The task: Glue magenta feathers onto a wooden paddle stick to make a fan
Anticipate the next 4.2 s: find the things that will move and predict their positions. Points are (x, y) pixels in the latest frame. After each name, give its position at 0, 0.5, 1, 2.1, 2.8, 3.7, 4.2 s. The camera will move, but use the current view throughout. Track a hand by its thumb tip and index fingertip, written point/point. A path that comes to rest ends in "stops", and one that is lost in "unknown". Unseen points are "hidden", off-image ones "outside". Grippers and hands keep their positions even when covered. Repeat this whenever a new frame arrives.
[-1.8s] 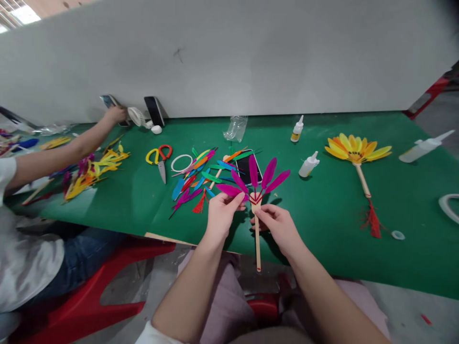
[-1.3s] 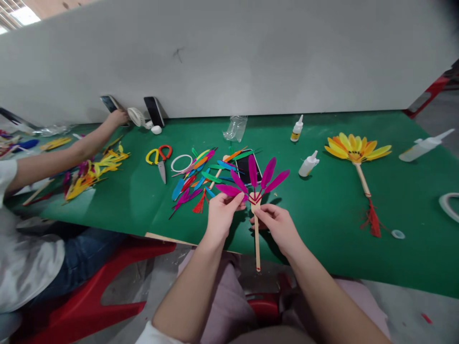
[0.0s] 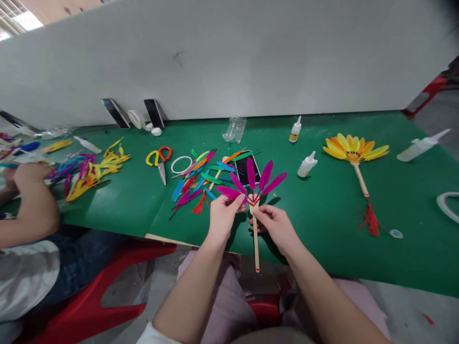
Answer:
magenta feather fan on wooden paddle stick: (254, 204) (254, 202) (254, 202) (276, 215) stops
left hand: (245, 194)/(243, 198) (243, 193)/(242, 197) (245, 192)/(246, 198) (253, 203)/(244, 191) (283, 244)/(287, 235) stops
right hand: (253, 210)/(252, 214) (253, 210)/(252, 214) (254, 210)/(252, 214) (275, 222)/(283, 230) (297, 191)/(301, 198) (290, 197)/(297, 202) (290, 200)/(294, 203)

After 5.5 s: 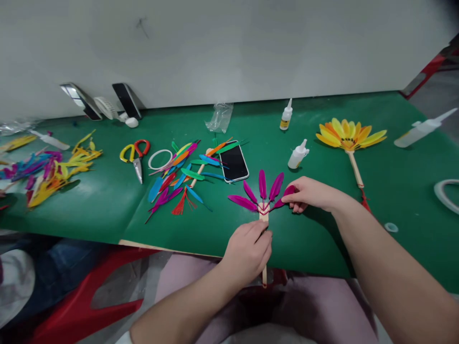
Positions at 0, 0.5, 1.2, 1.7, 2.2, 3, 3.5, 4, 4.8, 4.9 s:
left hand: (270, 242)/(274, 234) (269, 243)/(274, 234) (270, 242)/(274, 234) (269, 243)/(274, 234) (237, 212)/(241, 203) (237, 195)/(232, 196) (239, 201)/(237, 193) (242, 199)/(244, 194) (238, 202)/(239, 193) (238, 201)/(239, 192)
right hand: (280, 201)/(287, 203) (276, 196)/(285, 199) (275, 196)/(284, 200) (294, 181)/(294, 180) (350, 215)/(346, 205) (269, 228)/(263, 217) (294, 188)/(297, 179) (290, 190)/(290, 185) (269, 220)/(261, 213) (269, 221)/(260, 213)

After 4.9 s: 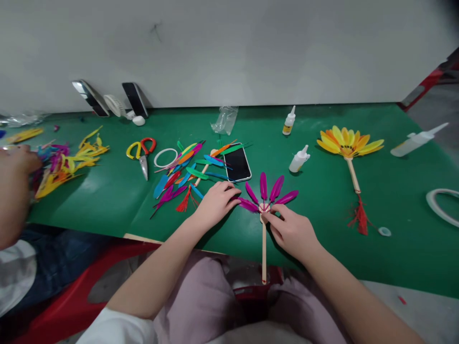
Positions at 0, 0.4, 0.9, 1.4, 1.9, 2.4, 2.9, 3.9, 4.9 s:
left hand: (241, 201)/(241, 193) (242, 202)/(241, 196) (238, 197)/(237, 200) (238, 192)/(235, 197) (239, 194)/(236, 199) (240, 193)/(237, 199) (239, 195)/(236, 200) (239, 196)/(236, 201) (247, 192)/(246, 195)

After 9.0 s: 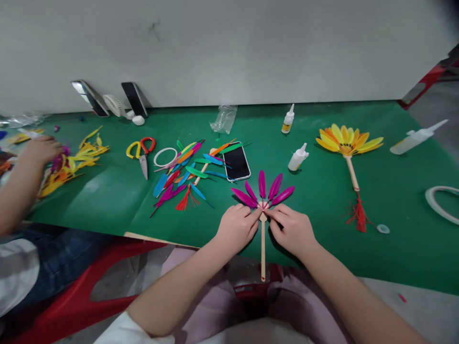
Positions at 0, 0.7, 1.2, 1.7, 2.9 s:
left hand: (258, 219)/(262, 207) (257, 219)/(262, 207) (257, 218)/(261, 208) (257, 217)/(262, 206) (224, 162)/(222, 147)
right hand: (273, 217)/(263, 211) (270, 218)/(261, 210) (271, 218)/(261, 211) (271, 218)/(261, 211) (244, 143)/(247, 148)

